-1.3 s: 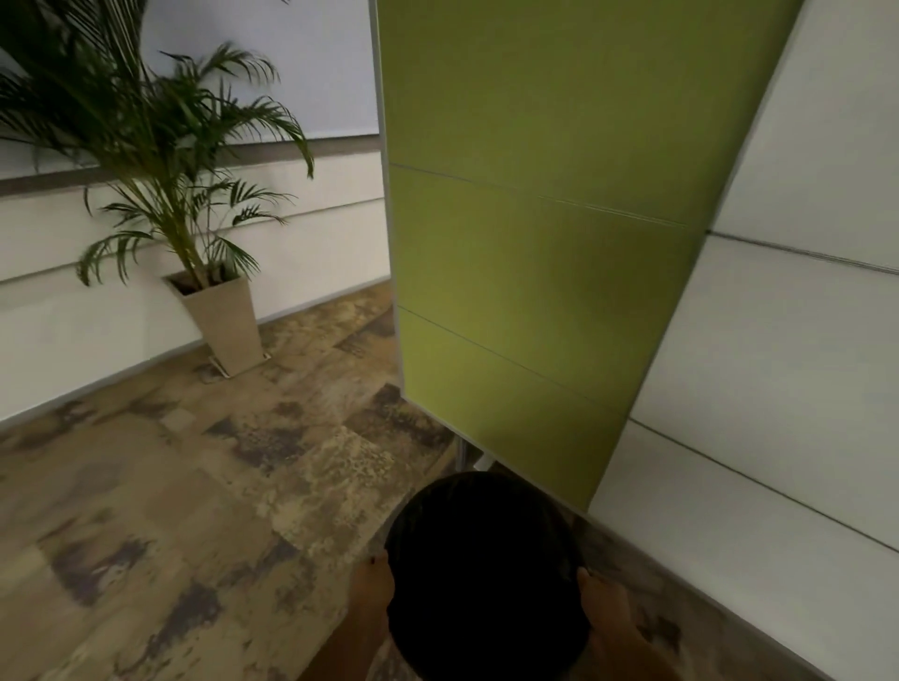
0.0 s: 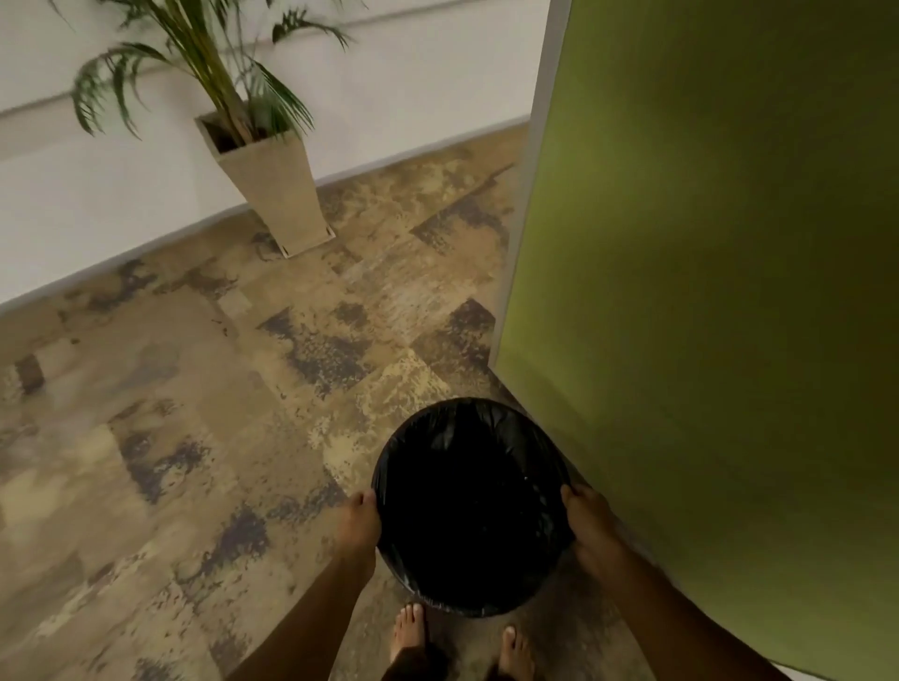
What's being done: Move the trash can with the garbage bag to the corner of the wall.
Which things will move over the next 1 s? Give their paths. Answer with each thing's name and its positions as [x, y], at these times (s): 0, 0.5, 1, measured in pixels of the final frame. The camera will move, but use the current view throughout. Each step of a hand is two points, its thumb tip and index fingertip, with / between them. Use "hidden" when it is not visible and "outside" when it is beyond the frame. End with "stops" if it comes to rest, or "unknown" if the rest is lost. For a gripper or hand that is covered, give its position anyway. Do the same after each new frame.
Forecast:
black round trash can with garbage bag: [472, 507] [470, 484] [463, 490]
left hand: [371, 501]/[386, 515] [396, 481]/[405, 485] [402, 492]/[408, 495]
right hand: [561, 490]/[557, 493] [538, 483]/[536, 485] [521, 486]/[520, 485]

